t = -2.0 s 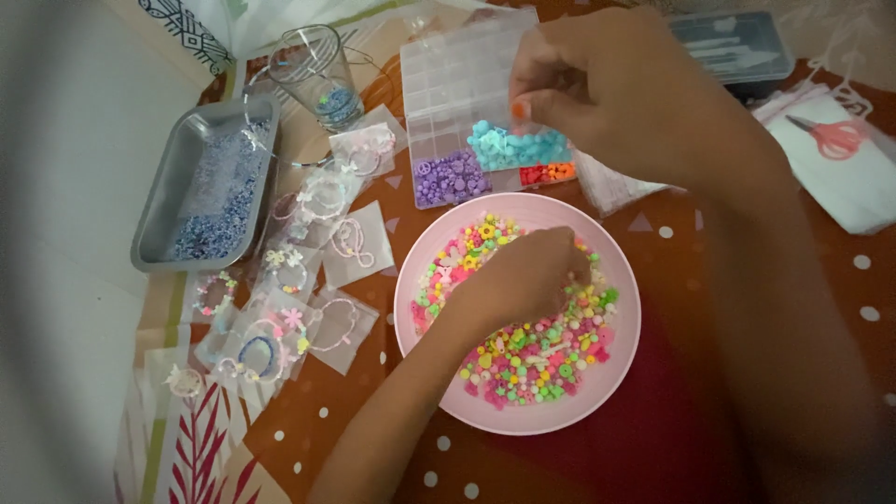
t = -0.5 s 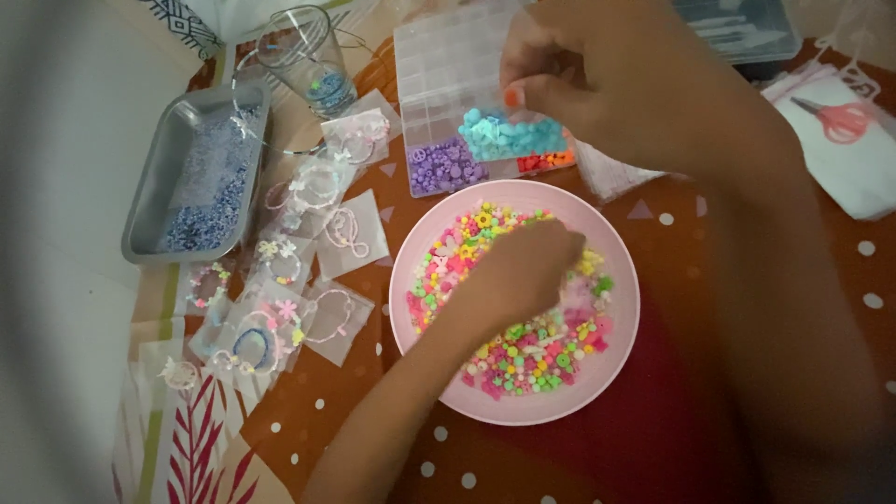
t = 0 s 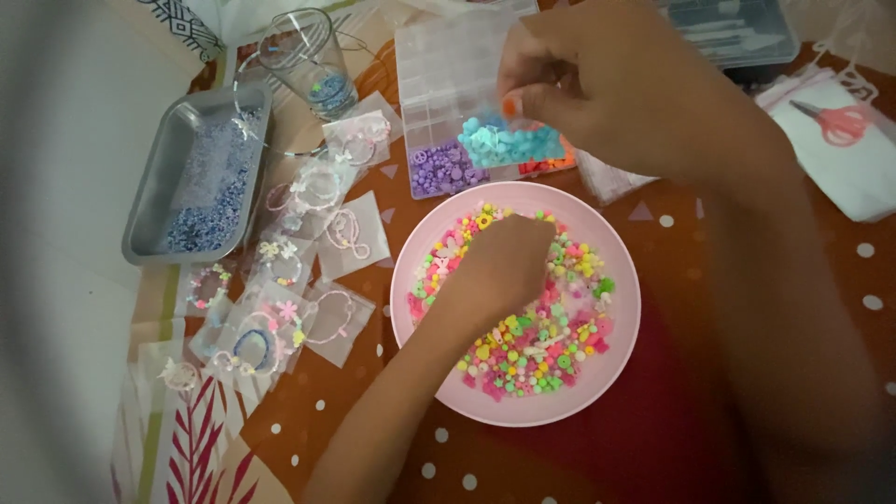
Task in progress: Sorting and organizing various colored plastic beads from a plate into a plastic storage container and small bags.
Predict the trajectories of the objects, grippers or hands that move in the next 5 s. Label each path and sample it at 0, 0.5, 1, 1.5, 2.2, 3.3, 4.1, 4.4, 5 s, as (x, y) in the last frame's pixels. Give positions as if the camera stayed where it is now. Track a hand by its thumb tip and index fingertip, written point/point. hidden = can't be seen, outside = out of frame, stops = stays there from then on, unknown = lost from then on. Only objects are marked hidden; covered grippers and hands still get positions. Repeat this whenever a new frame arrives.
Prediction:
small clear bag of turquoise beads: (511, 133) (509, 137) (508, 138) (512, 137) (510, 139) (518, 156) stops
left hand: (524, 269)/(530, 274) (486, 286)/(496, 284) (570, 341)/(552, 318) (568, 319)/(587, 320) (560, 336)/(556, 317) (516, 321)/(497, 302) (469, 253)/(497, 234) (469, 242)/(494, 233) (473, 255)/(501, 230)
right hand: (516, 99)/(522, 114) (514, 104)/(518, 118) (521, 105)/(519, 118) (523, 103)/(523, 118) (521, 104)/(520, 117) (527, 107)/(523, 128) (526, 97)/(522, 122) (535, 96)/(522, 123) (528, 101)/(521, 120)

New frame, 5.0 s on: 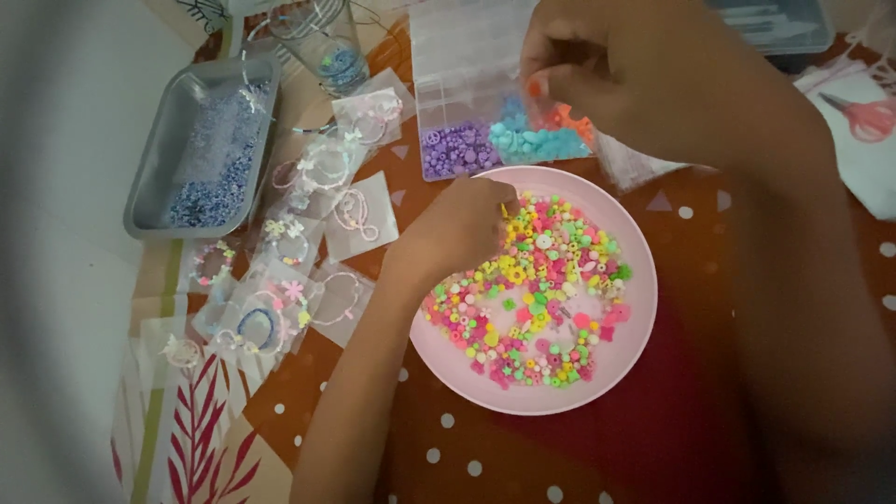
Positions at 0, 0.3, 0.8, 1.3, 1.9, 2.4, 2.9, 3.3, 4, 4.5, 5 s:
small clear bag of turquoise beads: (538, 133) (538, 132) (537, 132) (525, 130) (506, 148) (453, 124) (438, 74) (415, 99) (426, 133) (435, 118) (436, 103)
left hand: (485, 240)/(514, 216) (458, 222)/(490, 191) (467, 243)/(471, 256) (486, 110)/(488, 86) (459, 116)/(449, 112) (389, 113)/(392, 95) (413, 114)/(404, 38) (399, 87)/(403, 108) (407, 141)/(408, 122) (427, 140)/(423, 115) (412, 115)/(399, 97)
right hand: (557, 77)/(548, 98) (559, 77)/(547, 96) (559, 80)/(547, 98) (537, 74)/(538, 88) (517, 73)/(523, 75) (483, 171)/(455, 81) (466, 81)/(469, 86) (434, 144)/outside (420, 150)/(446, 78) (442, 131)/(460, 103) (460, 110)/(472, 92)

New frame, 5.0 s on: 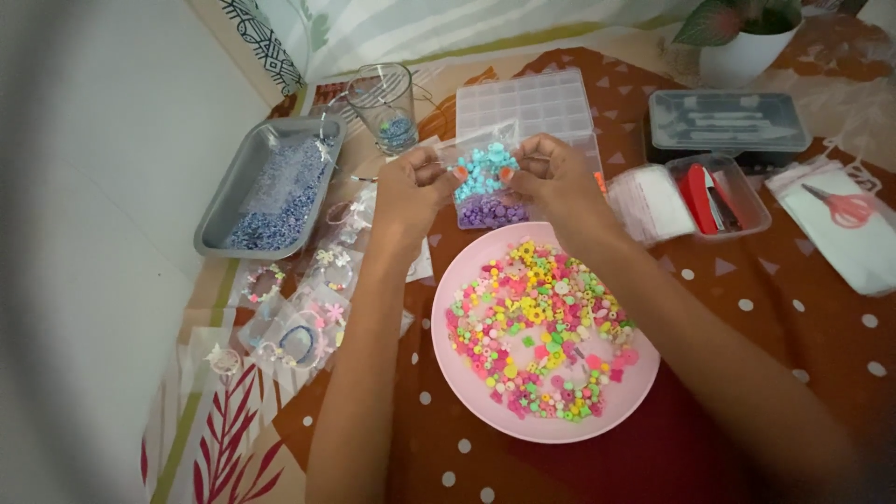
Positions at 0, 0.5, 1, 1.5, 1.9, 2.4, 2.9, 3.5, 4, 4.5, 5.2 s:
small clear bag of turquoise beads: (483, 167) (496, 170) (492, 167) (495, 169) (489, 171) (418, 192) (415, 213) stops
small clear plastic bag: hidden hidden hidden hidden hidden hidden (651, 207) (657, 192) (654, 77) (536, 175) (495, 138)
left hand: (461, 174)/(450, 160) (477, 193)/(472, 176) (488, 195)/(479, 164) (494, 183)/(483, 166) (480, 168)/(479, 166) (406, 195)/(407, 189) (405, 218)/(385, 214) (454, 191)/(445, 185) (498, 238)/(500, 236) (528, 190)/(539, 185) (490, 155)/(491, 171)
right hand: (501, 173)/(511, 161) (510, 162)/(513, 160) (505, 179)/(505, 173) (509, 169)/(510, 169) (509, 174)/(511, 167) (635, 191)/(668, 137) (648, 201)/(666, 160) (700, 137)/(702, 153) (699, 51)/(696, 63) (549, 113)/(547, 126) (528, 81)/(545, 74)

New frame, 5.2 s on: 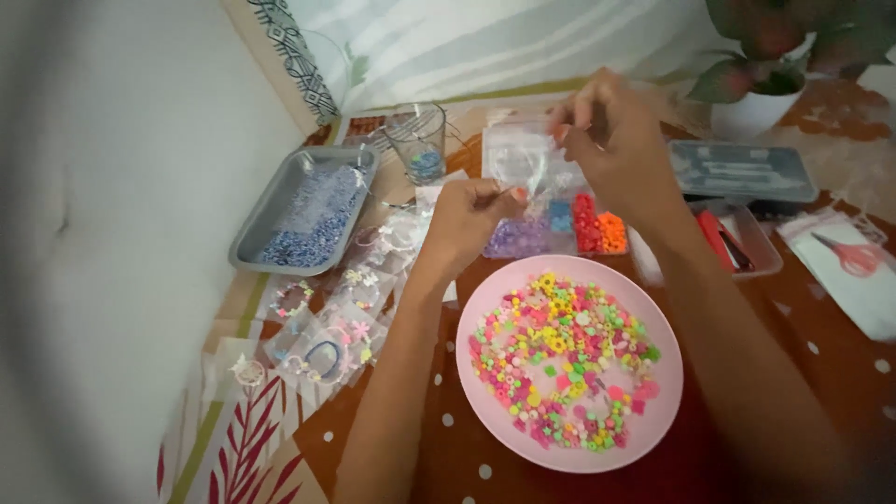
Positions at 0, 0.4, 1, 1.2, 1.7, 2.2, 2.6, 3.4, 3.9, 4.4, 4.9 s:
small clear plastic bag: (532, 175) (522, 173) (542, 181) (548, 189) (544, 179) (538, 172) (522, 173) stops
left hand: (525, 190)/(524, 205) (516, 164)/(510, 169) (529, 167)/(522, 173) (528, 160)/(526, 163) (562, 183)/(539, 152) (510, 179)/(505, 179) (501, 174)/(496, 167) (501, 171)/(496, 166) (502, 176)/(500, 169) stops
right hand: (567, 127)/(584, 123) (526, 145)/(523, 118) (527, 160)/(539, 161) (524, 155)/(555, 167) (577, 156)/(572, 162) (579, 123)/(581, 120) (565, 220)/(555, 212) (562, 230)/(557, 229) (562, 224)/(562, 230) stops

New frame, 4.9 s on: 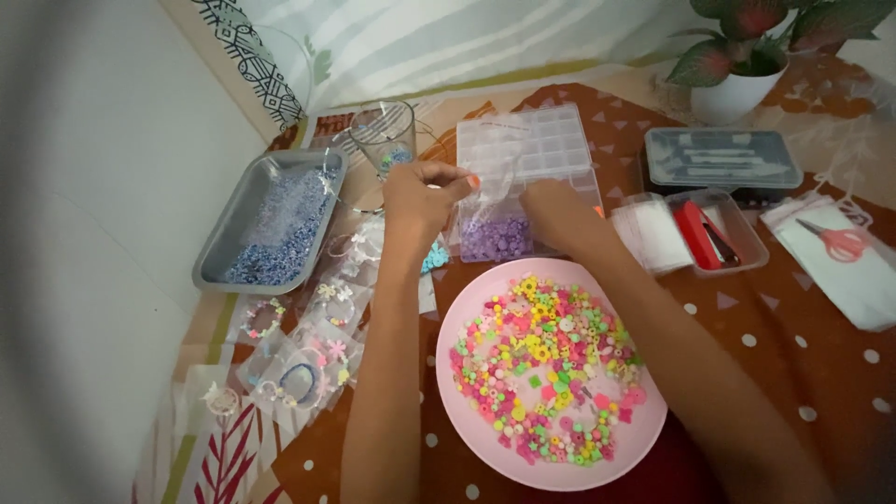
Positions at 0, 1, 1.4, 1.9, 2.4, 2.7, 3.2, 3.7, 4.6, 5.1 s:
small clear plastic bag: (493, 179) (514, 178) (530, 195) (526, 209) (536, 211) (533, 207) (492, 157) (496, 154) (503, 173) (490, 181)
pinch of blue beads: hidden (559, 157) (544, 150) (520, 179) (540, 226) (538, 228) (494, 200) (499, 199) (487, 219) (481, 228)
left hand: (473, 186)/(472, 175) (487, 186)/(486, 178) (511, 197)/(513, 187) (510, 185)/(513, 177) (516, 181)/(523, 174) (506, 195)/(521, 188) (463, 166)/(461, 164) (471, 175)/(465, 170) (479, 177)/(476, 175) (466, 181)/(475, 171)
right hand: (538, 219)/(540, 221) (559, 163)/(559, 154) (550, 153)/(547, 141) (535, 173)/(523, 177) (549, 165)/(532, 168) (542, 146)/(536, 143) (550, 216)/(546, 219) (544, 222)/(542, 224) stops

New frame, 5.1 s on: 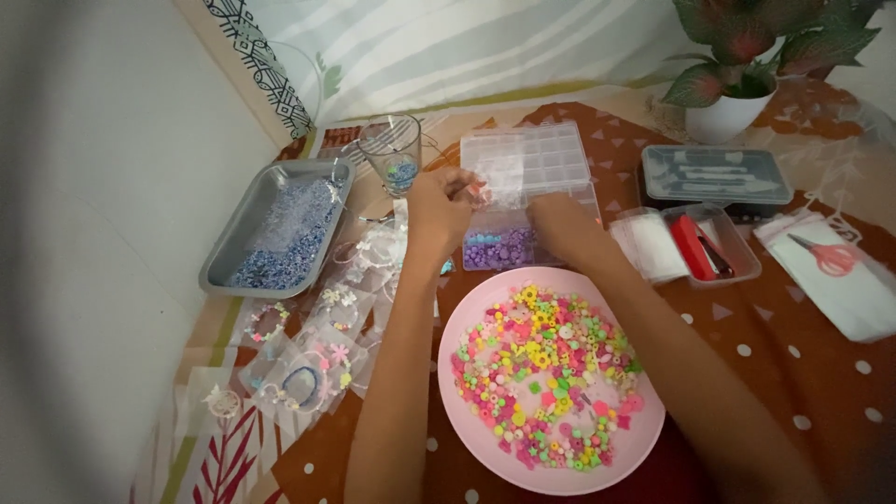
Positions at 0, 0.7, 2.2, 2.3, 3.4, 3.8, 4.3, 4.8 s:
small clear plastic bag: (494, 193) (499, 189) (536, 202) (532, 204) (497, 140) stops
left hand: (470, 193)/(480, 183) (484, 189)/(481, 179) (518, 190)/(523, 177) (517, 189)/(525, 175) (470, 152)/(476, 153) stops
right hand: (542, 233)/(543, 239) (542, 232)/(543, 236) (556, 173)/(542, 171) (556, 170)/(542, 168) (549, 237)/(547, 240) (552, 241)/(546, 239) (556, 240)/(547, 240) (545, 239)/(540, 238)

